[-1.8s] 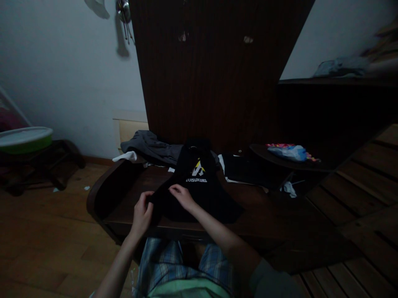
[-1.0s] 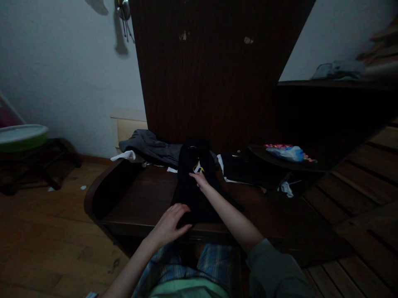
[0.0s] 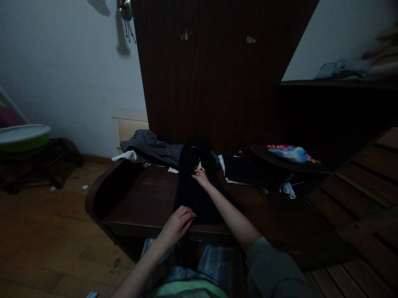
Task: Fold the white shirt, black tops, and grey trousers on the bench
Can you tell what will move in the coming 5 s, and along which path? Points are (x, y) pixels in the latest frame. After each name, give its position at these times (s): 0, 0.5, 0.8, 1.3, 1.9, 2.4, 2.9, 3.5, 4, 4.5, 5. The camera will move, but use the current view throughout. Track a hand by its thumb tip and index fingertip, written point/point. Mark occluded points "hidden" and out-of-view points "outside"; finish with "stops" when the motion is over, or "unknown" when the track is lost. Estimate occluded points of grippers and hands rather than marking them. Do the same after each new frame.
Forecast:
left hand: (193, 218)/(198, 218) (196, 222)/(198, 217) (192, 223)/(197, 223) (192, 224)/(196, 224) (173, 220)/(179, 215) (172, 223)/(175, 226) (171, 224)/(170, 230) (185, 184)/(189, 183) (195, 198)/(199, 190) (202, 206)/(205, 196) (200, 199)/(203, 192)
right hand: (191, 176)/(192, 173) (190, 176)/(192, 173) (191, 167)/(195, 170) (196, 158)/(193, 151) (185, 180)/(181, 175) (190, 182)/(186, 179) (190, 183)/(187, 179) (192, 183)/(187, 180) (213, 182)/(210, 180) (243, 216)/(241, 205) (232, 210)/(225, 204)

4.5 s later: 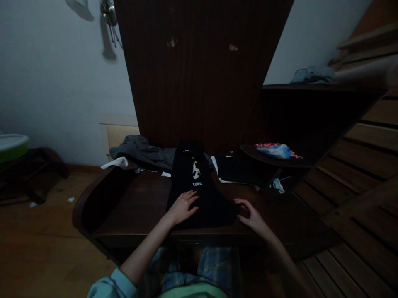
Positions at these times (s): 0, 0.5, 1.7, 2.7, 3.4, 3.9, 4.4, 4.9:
left hand: (198, 208)/(200, 197) (195, 201)/(197, 194) (193, 189)/(194, 189) (194, 192)/(199, 188) (201, 193)/(203, 194) (197, 196)/(198, 200) (194, 199)/(198, 204) (194, 199)/(196, 202)
right hand: (237, 214)/(235, 204) (226, 209)/(219, 203) (210, 222)/(208, 214) (226, 218)/(222, 217) (220, 221)/(213, 218) (213, 196)/(209, 200) (195, 161)/(195, 163) (191, 176)/(189, 172)

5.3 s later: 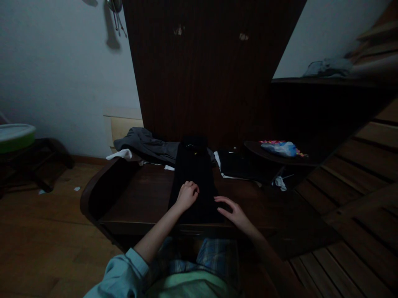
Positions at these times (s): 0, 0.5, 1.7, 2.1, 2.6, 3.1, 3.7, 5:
left hand: (195, 192)/(198, 193) (198, 201)/(200, 195) (198, 211)/(203, 211) (201, 210)/(203, 208) (197, 215)/(202, 216) (186, 236)/(193, 209) (179, 227)/(186, 215) (174, 191)/(176, 192)
right hand: (218, 208)/(214, 202) (213, 220)/(208, 214) (220, 216)/(217, 207) (216, 216)/(209, 202) (228, 220)/(218, 214) (216, 226)/(214, 209) (216, 227)/(209, 217) (222, 191)/(216, 189)

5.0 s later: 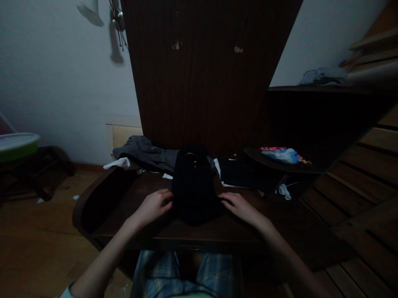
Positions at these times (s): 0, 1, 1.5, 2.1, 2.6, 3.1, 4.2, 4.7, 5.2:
black top with yellow and white print: (195, 187) (193, 192) (194, 193) (194, 193) (194, 192) (193, 174) (194, 171) (186, 203) (174, 207)
left hand: (172, 202)/(173, 203) (169, 229)/(173, 226) (182, 231)/(186, 230) (174, 242)/(184, 228) (178, 230)/(183, 230) (181, 169)/(180, 163) (180, 166)/(179, 163) (166, 202)/(165, 202) (159, 202)/(157, 195)
right hand: (221, 202)/(215, 200) (218, 239)/(215, 229) (210, 246)/(203, 238) (218, 243)/(210, 228) (220, 229)/(213, 231) (207, 172)/(206, 168) (208, 167)/(208, 163) (202, 220)/(202, 211) (197, 207)/(195, 191)

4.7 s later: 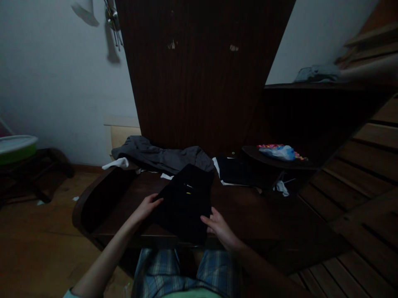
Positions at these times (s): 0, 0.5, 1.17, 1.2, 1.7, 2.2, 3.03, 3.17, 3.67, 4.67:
black top with yellow and white print: (185, 201) (172, 205) (193, 206) (195, 206) stops
left hand: (165, 200)/(164, 201) (158, 201)/(156, 194) (166, 203)/(174, 193) (167, 203)/(174, 192) (172, 201)/(174, 191) (170, 198)/(171, 196) (163, 224)/(172, 213) (162, 223)/(170, 208) (155, 204)/(156, 201) (153, 204)/(155, 197)
right hand: (200, 218)/(200, 209) (195, 205)/(194, 189) (237, 200)/(235, 198) (245, 201)/(243, 199) (199, 200)/(193, 198) (182, 201)/(179, 201) (180, 187)/(179, 191) (180, 186)/(179, 188) (181, 184)/(174, 185) (181, 183)/(178, 180)

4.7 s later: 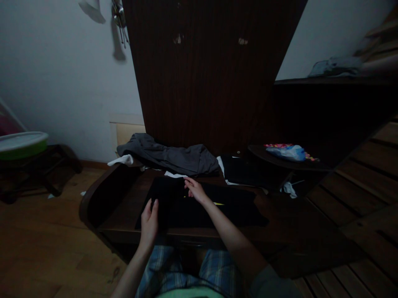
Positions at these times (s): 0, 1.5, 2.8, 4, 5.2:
left hand: (157, 201)/(159, 194) (193, 221)/(204, 208) (181, 186)/(178, 177) (185, 191)/(182, 180) (183, 188)/(182, 182)
right hand: (185, 181)/(182, 178) (192, 183)/(191, 183) (179, 193)/(181, 181) (189, 194)/(195, 184) (248, 192)/(255, 200)

